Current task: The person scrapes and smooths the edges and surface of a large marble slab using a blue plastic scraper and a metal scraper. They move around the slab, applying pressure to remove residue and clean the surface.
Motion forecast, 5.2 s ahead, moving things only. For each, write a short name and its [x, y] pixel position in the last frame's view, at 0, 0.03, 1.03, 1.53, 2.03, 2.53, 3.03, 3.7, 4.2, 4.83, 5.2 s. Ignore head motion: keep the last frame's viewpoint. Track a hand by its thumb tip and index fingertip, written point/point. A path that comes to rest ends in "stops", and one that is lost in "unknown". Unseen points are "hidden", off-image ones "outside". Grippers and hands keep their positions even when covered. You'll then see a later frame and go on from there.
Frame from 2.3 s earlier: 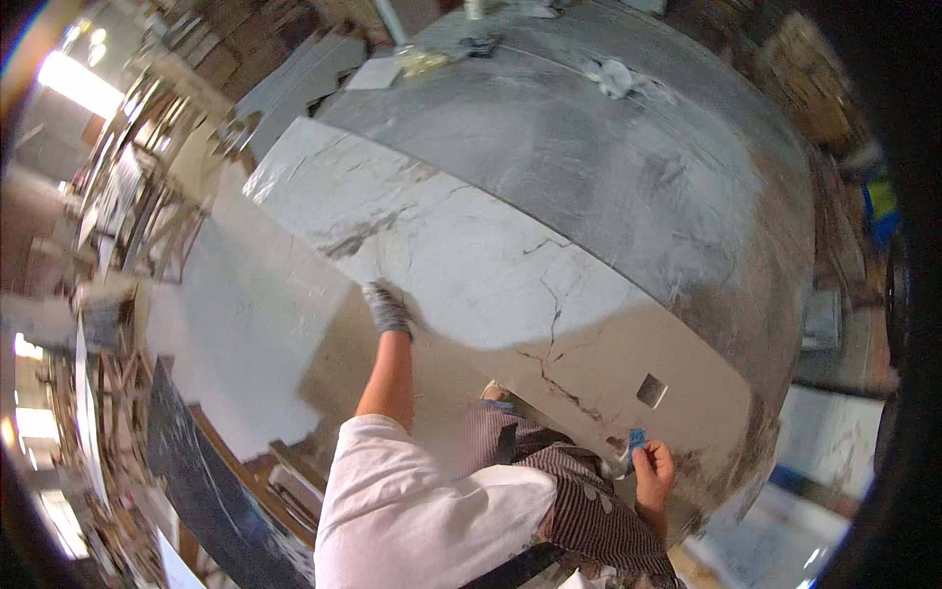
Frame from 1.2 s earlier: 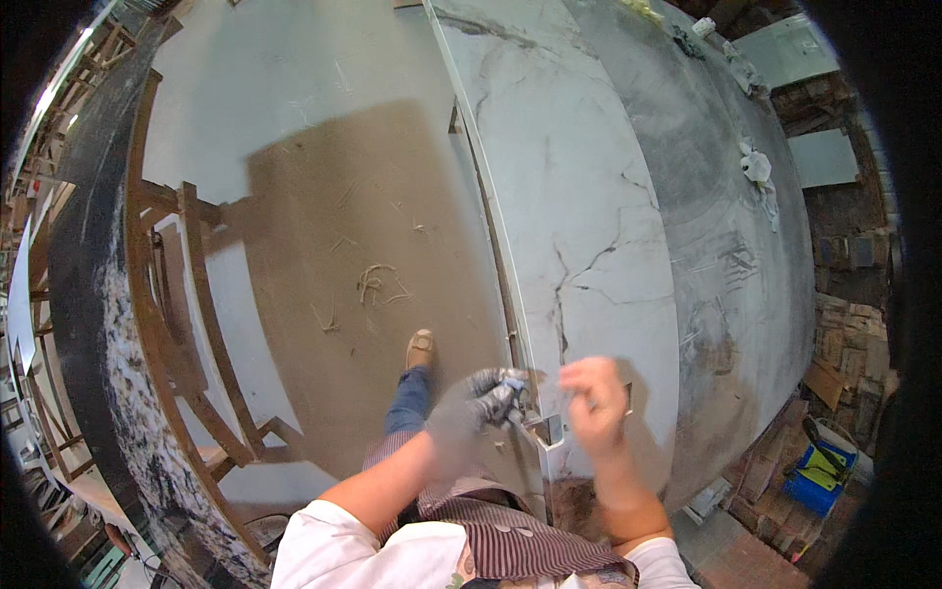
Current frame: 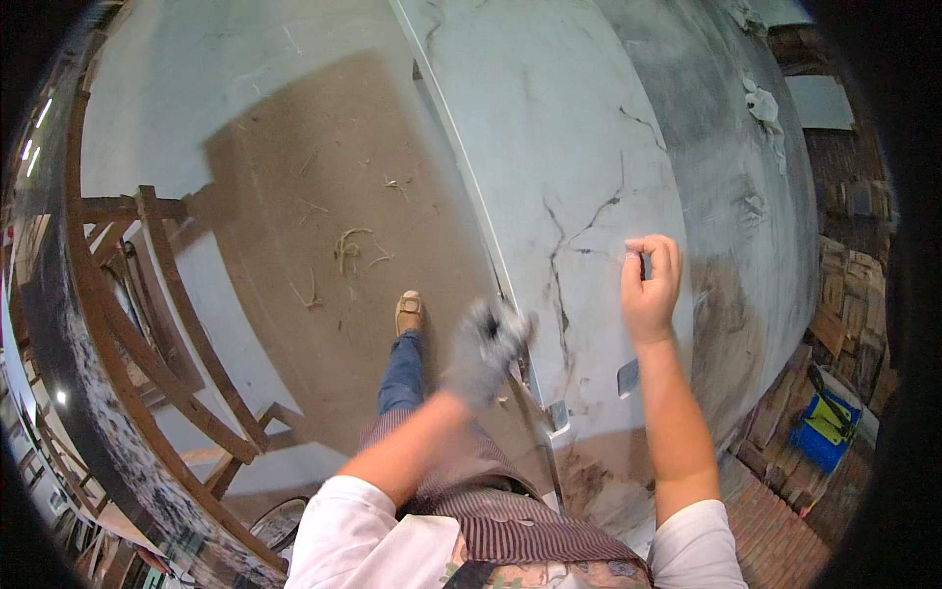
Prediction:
small blue and white scraper: [517, 324] [511, 297] [475, 187] [481, 200] [471, 160] [483, 201] outside [508, 400] [550, 434] [551, 423] [553, 431]
left hand: [528, 325]/[508, 336] [519, 292]/[500, 305] [474, 176]/[460, 194] [485, 195]/[465, 206] [470, 140]/[454, 155] [487, 183]/[461, 192] outside/[386, 10] [514, 400]/[501, 400] [553, 432]/[541, 435] [554, 415]/[540, 423] [555, 423]/[540, 432]
right hand: [634, 255]/[634, 248] [634, 255]/[634, 248] [635, 262]/[635, 254] [635, 275]/[636, 264] [638, 282]/[639, 270] [639, 285]/[641, 274] [638, 281]/[640, 272] [634, 270]/[637, 257] [625, 476]/[636, 465] stops

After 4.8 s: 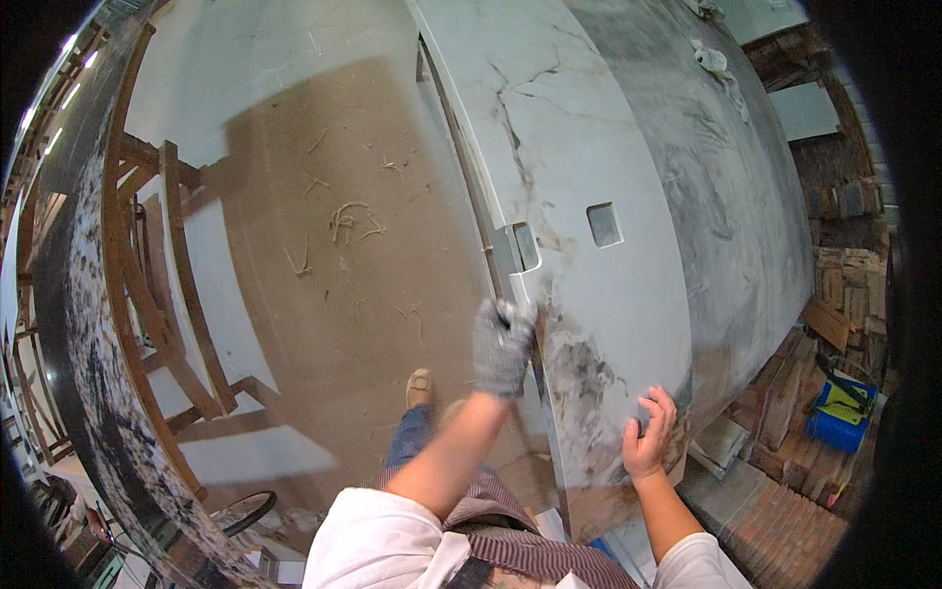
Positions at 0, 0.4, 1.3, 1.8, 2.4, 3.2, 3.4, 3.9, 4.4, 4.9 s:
small blue and white scraper: [527, 311] [531, 322] [523, 290] [529, 345] [559, 452] [554, 449] [553, 411] [560, 433] [560, 470] [565, 491]
left hand: [529, 298]/[514, 311] [533, 311]/[516, 323] [529, 307]/[515, 319] [540, 345]/[523, 360] [562, 435]/[548, 437] [564, 448]/[549, 457] [558, 416]/[542, 426] [562, 445]/[553, 456] [565, 480]/[560, 488] [570, 493]/[563, 497]
right hand: [633, 420]/[644, 401] [634, 420]/[645, 401] [635, 419]/[645, 400] [634, 417]/[644, 398] [632, 410]/[644, 394] [636, 401]/[646, 386] [631, 398]/[642, 382] stops

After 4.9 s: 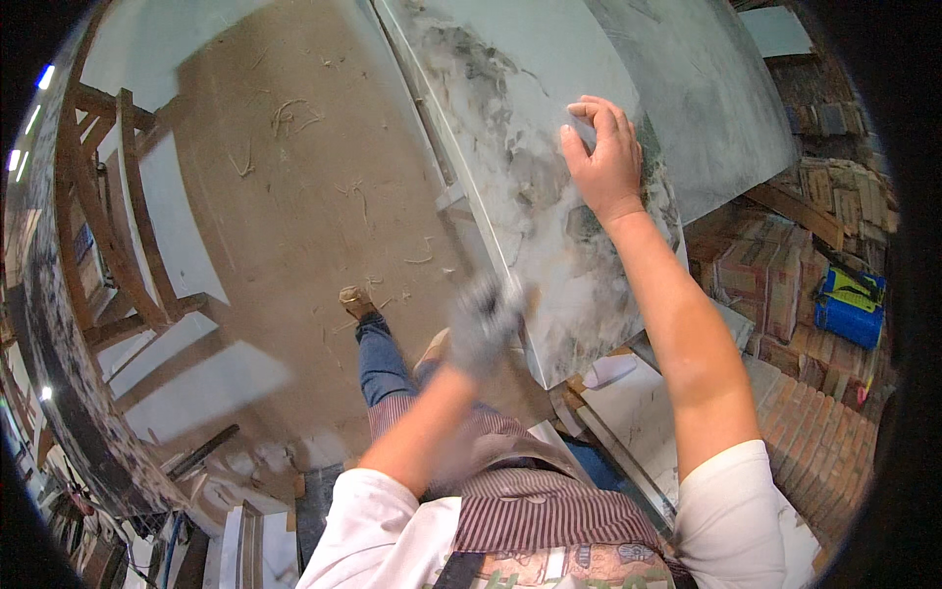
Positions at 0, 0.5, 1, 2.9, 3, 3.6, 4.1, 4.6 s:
small blue and white scraper: [515, 290] [523, 317] [518, 316] [546, 381] [538, 398] [457, 350] [499, 308] [507, 314]
left hand: [522, 290]/[515, 304] [530, 309]/[521, 326] [524, 318]/[514, 333] [446, 193]/[515, 141] [447, 228]/[511, 196] [537, 189]/[577, 209] [603, 173]/[642, 181] [602, 162]/[645, 173]
right hand: [567, 128]/[576, 108] [567, 130]/[575, 112] [565, 126]/[573, 108] [568, 391]/[561, 378] [551, 391]/[543, 379] [461, 354]/[455, 344] [511, 320]/[496, 312] [516, 326]/[500, 310]

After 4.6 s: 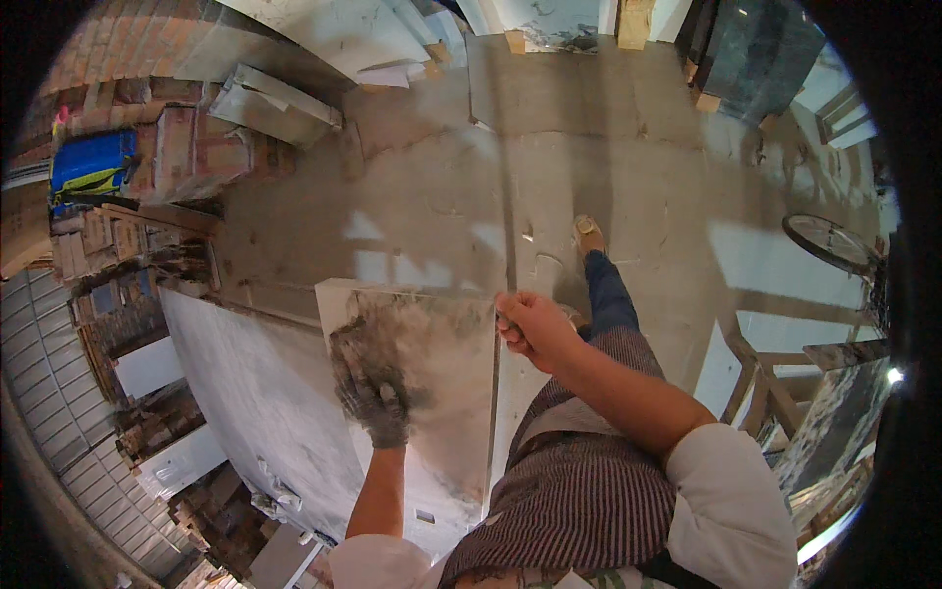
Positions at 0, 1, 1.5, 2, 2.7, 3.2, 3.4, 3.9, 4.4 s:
small blue and white scraper: [502, 306] [491, 299] [504, 311] [491, 328] [489, 352] [499, 316] [517, 318] [402, 299] [478, 305]
left hand: [386, 385]/[347, 360] [385, 386]/[348, 360] [384, 389]/[349, 367] [381, 383]/[346, 361] [381, 383]/[345, 361] [387, 384]/[356, 366] [396, 389]/[360, 365] [400, 387]/[369, 367] [402, 385]/[370, 367]
right hand: [498, 292]/[506, 310] [490, 288]/[506, 304] [502, 298]/[510, 310] [482, 330]/[495, 334] [484, 342]/[501, 347] [504, 321]/[520, 300] [519, 326]/[532, 303] [400, 304]/[414, 286] [469, 307]/[483, 288]

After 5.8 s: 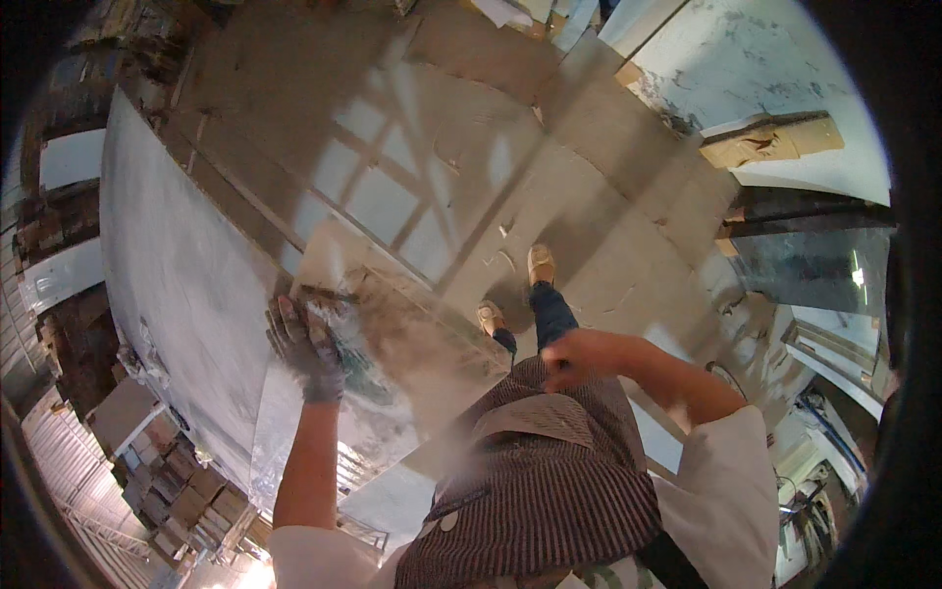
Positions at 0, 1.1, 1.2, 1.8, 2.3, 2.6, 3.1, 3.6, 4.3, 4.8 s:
small blue and white scraper: hidden [535, 407] [523, 412] [530, 403] [637, 270] [563, 307] [430, 376] [325, 426] [292, 476] [268, 498]
left hand: [323, 321]/[296, 294] [434, 385]/[396, 366] [412, 406]/[374, 391] [344, 455]/[347, 453] [531, 233]/[520, 240] [554, 253]/[536, 242] [395, 418]/[384, 416] [359, 449]/[371, 444] [299, 471]/[315, 469] [286, 496]/[293, 494]
right hand: [547, 389]/[558, 370] [536, 391]/[556, 372] [524, 398]/[542, 377] [539, 373]/[560, 350] [634, 235]/[649, 213] [565, 255]/[580, 232] [435, 334]/[437, 323] [327, 398]/[331, 390] [298, 457]/[296, 450] [279, 491]/[276, 487]

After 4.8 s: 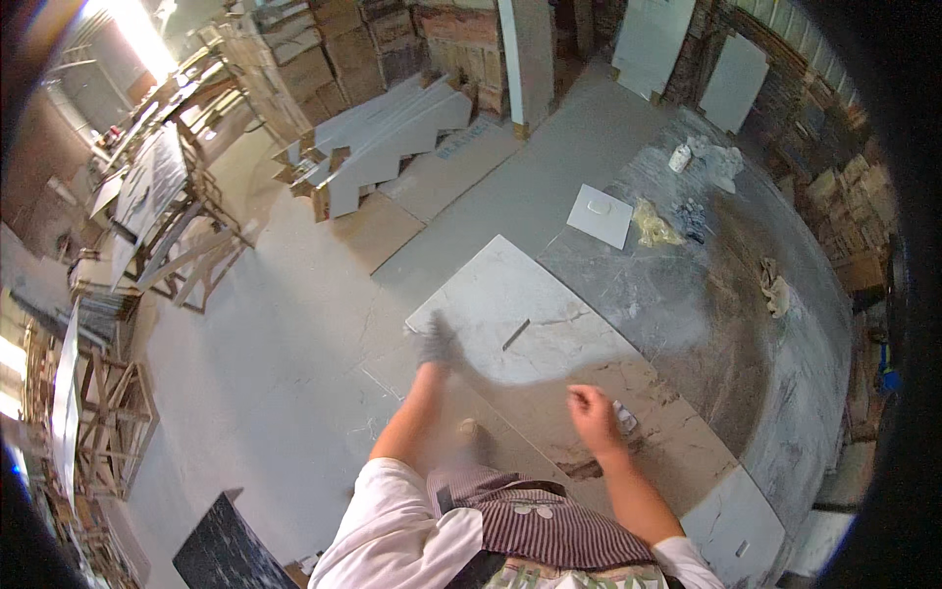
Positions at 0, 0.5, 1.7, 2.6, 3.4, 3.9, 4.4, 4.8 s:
thin dark metal scraper: [515, 334] [515, 334] [548, 458] [523, 434] [450, 427] [450, 375] [450, 322] [421, 411]
left hand: [442, 309]/[428, 311] [496, 369]/[496, 361] [538, 422]/[546, 427] [520, 407]/[527, 408] [550, 298]/[574, 294] [418, 318]/[439, 338] [497, 234]/[510, 231] [452, 377]/[495, 383]
right hand: [581, 401]/[582, 390] [536, 399]/[538, 395] [526, 452]/[530, 454] [507, 428]/[503, 431] [450, 428]/[449, 427] [489, 375]/[498, 377] [427, 338]/[437, 333] [406, 417]/[408, 422]

